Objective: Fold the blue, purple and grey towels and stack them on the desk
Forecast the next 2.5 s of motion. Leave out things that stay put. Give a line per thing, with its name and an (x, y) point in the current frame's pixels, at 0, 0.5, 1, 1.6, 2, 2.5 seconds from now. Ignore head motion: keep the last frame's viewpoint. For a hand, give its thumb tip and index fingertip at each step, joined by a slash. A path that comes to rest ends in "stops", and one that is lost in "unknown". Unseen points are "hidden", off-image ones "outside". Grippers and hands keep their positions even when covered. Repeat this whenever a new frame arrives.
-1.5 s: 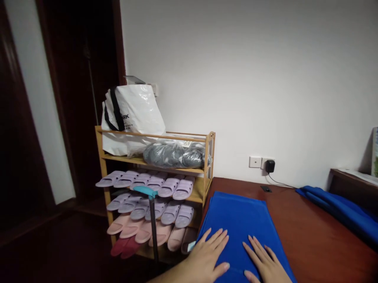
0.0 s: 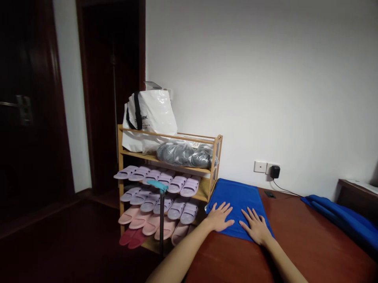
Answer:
blue towel with green trim: (348, 223) (348, 223) (348, 223) (349, 215) (315, 238) (306, 274)
left hand: (235, 222)/(233, 208) (234, 220)/(233, 207) (235, 216)/(235, 206) (236, 216)/(235, 206) (235, 216)/(235, 206) outside/(287, 256)
right hand: (241, 223)/(242, 210) (272, 226)/(271, 216) unknown

